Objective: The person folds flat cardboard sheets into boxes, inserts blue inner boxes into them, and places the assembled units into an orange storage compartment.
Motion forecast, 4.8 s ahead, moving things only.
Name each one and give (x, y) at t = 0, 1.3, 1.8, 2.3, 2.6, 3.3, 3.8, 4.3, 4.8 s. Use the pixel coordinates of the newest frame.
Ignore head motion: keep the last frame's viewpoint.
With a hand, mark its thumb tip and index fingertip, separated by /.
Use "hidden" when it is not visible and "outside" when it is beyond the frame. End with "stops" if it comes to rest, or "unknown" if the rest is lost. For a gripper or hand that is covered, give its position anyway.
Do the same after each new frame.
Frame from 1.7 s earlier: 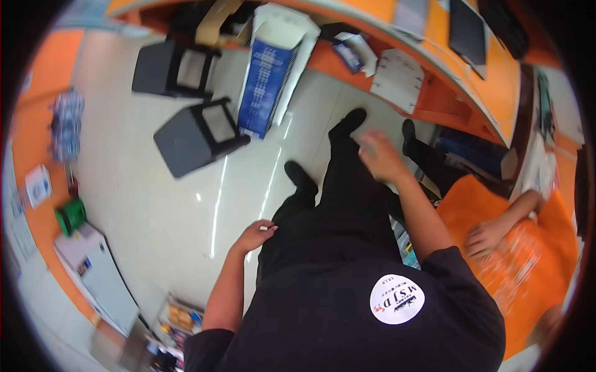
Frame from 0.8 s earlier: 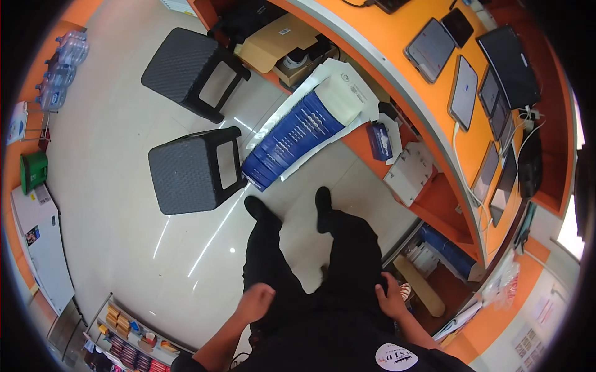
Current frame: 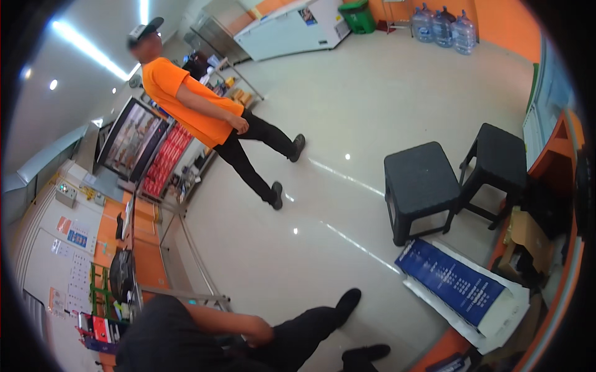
tall stack of nested blue food boxes: (458, 286) (458, 286) (460, 278) (459, 292) (458, 295) (463, 297) (472, 290) (479, 291) (458, 264)
blue food box with orange lid: hidden outside (490, 370) stops
left hand: (263, 349)/(264, 346) (436, 306)/(441, 303) (418, 270)/(412, 263) (407, 245)/(396, 240) (408, 252)/(398, 245) (409, 256)/(399, 248) (416, 259)/(407, 252) (416, 273)/(409, 267) (424, 248)/(425, 246)
right hand: outside outside (480, 339)/(482, 334) (486, 321)/(485, 312) (480, 321)/(479, 312) (484, 316)/(481, 306) (484, 311)/(481, 301) (495, 308)/(491, 297) (489, 290)/(484, 274)

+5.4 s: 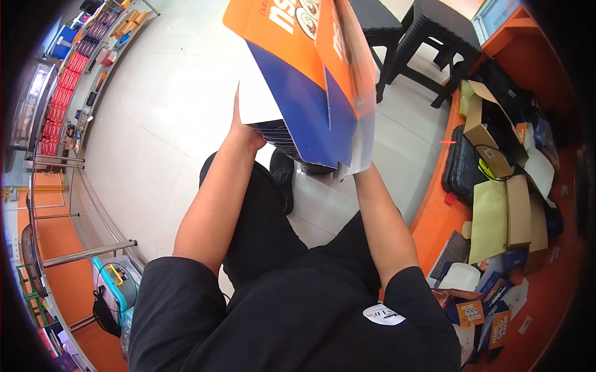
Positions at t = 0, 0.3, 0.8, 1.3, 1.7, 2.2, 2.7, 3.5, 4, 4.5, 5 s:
tall stack of nested blue food boxes: (303, 107) (316, 100) (346, 87) (341, 95) (331, 98) (342, 96) (334, 107) (333, 87) (317, 84) (320, 102) (343, 79)
left hand: (255, 74)/(276, 71) (260, 68)/(280, 65) (284, 56)/(303, 50) (334, 139)/(347, 89) (349, 135)/(349, 88) (329, 133)/(327, 88) (264, 101)/(291, 105) (300, 107)/(304, 98) (320, 73)/(315, 55) (336, 80)/(319, 71) (303, 116)/(304, 98)
right hand: (349, 102)/(341, 90) (356, 104)/(344, 92) (385, 73)/(361, 57) (367, 51)/(344, 36) (351, 65)/(334, 49) (408, 81)/(370, 65) (372, 139)/(379, 114) (381, 89)/(390, 74) (359, 55)/(379, 47) (377, 62)/(373, 58) (396, 135)/(392, 125)

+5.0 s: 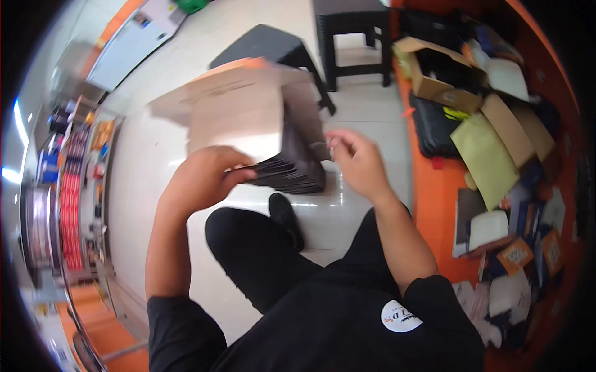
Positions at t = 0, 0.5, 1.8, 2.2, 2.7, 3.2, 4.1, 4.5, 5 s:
tall stack of nested blue food boxes: (261, 135) (268, 146) (242, 161) (242, 181) (234, 187) (239, 188) (231, 169) (248, 139) (254, 141)
blue food box with orange lid: (488, 231) (494, 230) (194, 92) (197, 136) (195, 131) (209, 142) (217, 130) (239, 126) (234, 125)
left hand: (247, 179)/(243, 165) (204, 152)/(200, 145) (203, 141)/(204, 137) (197, 147)/(202, 136) (201, 144)/(205, 136) (207, 144)/(205, 131) (199, 126)/(193, 103) (192, 125)/(194, 121) (184, 126)/(188, 132)
right hand: (330, 146)/(325, 139) (478, 239)/(486, 237) (269, 170)/(263, 164) (266, 149)/(233, 132) (219, 157)/(188, 146) (207, 128)/(185, 130) (231, 115)/(215, 108) (290, 105)/(294, 86) (302, 79)/(301, 69)

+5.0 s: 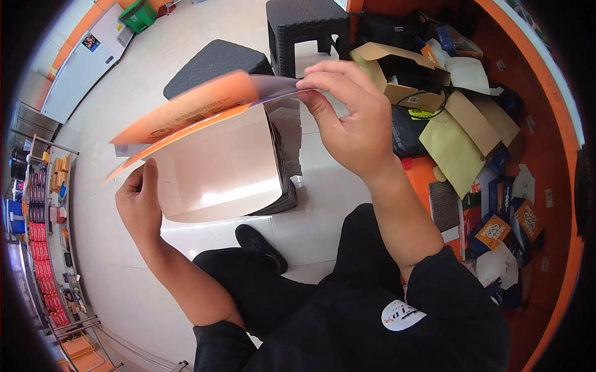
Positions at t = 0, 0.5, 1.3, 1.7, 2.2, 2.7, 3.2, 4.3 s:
tall stack of nested blue food boxes: (233, 167) (237, 167) (246, 182) (230, 175) (236, 170) (240, 165) (240, 165) (243, 195)
blue food box with orange lid: (219, 158) (215, 154) (214, 160) (212, 156) (181, 140) (184, 137) (184, 138) (215, 154)
blue food box with orange lid: (491, 233) (491, 233) (491, 233) (491, 233) (491, 233) (493, 236) (451, 216) (101, 253)
left hand: (150, 159)/(154, 165) (150, 158)/(149, 160) (158, 163)/(156, 166) (156, 163)/(152, 163) (152, 173)/(150, 161) (159, 180)/(147, 160) (164, 177)/(152, 161) (179, 172)/(178, 162)
right hand: (304, 98)/(304, 87) (294, 98)/(307, 105) (266, 117)/(271, 121) (280, 143)/(277, 132) (424, 179)/(428, 175) (472, 242)/(467, 246) (429, 227)/(442, 216) (220, 170)/(224, 154)

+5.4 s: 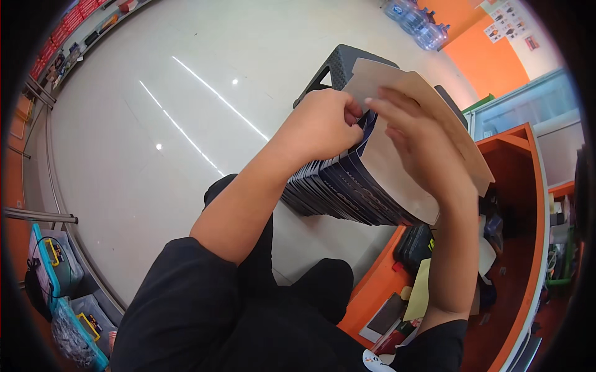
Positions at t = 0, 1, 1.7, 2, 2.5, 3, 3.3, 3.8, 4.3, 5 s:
tall stack of nested blue food boxes: (340, 186) (365, 182) (346, 159) (349, 161) (353, 169) (352, 188) (346, 193) (344, 190) (336, 191) (342, 193)
blue food box with orange lid: (410, 153) (405, 160) (357, 109) (363, 137) (391, 142) (374, 159) hidden hidden hidden hidden
blue food box with white open lid: outside outside (391, 371) (392, 330) (481, 258) (498, 191) (446, 158) (422, 166) (403, 163) (400, 160)
left hand: (352, 128)/(351, 116) (367, 117)/(341, 108) (321, 90)/(314, 83) (330, 105)/(316, 95) (345, 120)/(335, 110) (353, 125)/(344, 118) (352, 122)/(347, 116) (351, 133)/(348, 121) (361, 135)/(353, 123) (367, 124)/(357, 120)
right hand: (398, 130)/(381, 108) (385, 253)/(394, 243) (370, 354)/(383, 360) (400, 332)/(401, 330) (461, 305)/(495, 295) (422, 183)/(427, 132) (408, 178)/(385, 126) (408, 140)/(388, 111) (395, 119)/(383, 114) (398, 119)/(389, 115)

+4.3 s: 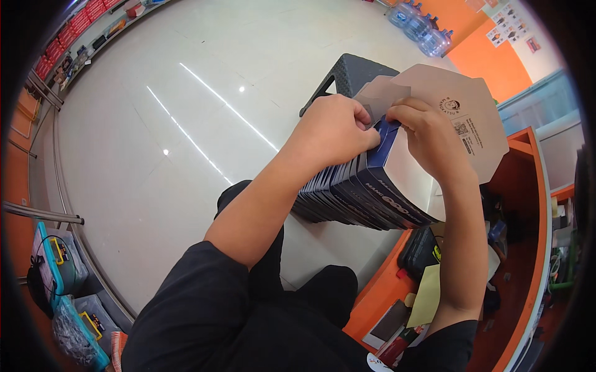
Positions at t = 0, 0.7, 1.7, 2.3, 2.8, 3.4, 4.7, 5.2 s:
tall stack of nested blue food boxes: (345, 195) (351, 198) (349, 192) (367, 202) (370, 195) (336, 163) (340, 167) (366, 179)
blue food box with white open lid: (414, 163) (414, 162) (417, 164) (431, 169) (474, 209) (420, 159) (423, 164) (465, 207)
blue food box with white inside: hidden hidden hidden hidden hidden (474, 357) outside (428, 301)
left hand: (370, 138)/(362, 126) (376, 127)/(366, 123) (377, 121)/(370, 117) (371, 103)/(362, 113) (326, 98)/(331, 96) (303, 69)/(312, 79) (310, 75)/(313, 81) (350, 103)/(342, 92)
right hand: (404, 121)/(393, 116) (407, 121)/(398, 117) (403, 129)/(394, 116) (429, 212)/(417, 194) (396, 221)/(412, 198) (447, 363)/(441, 351) outside (405, 347)/(408, 341)

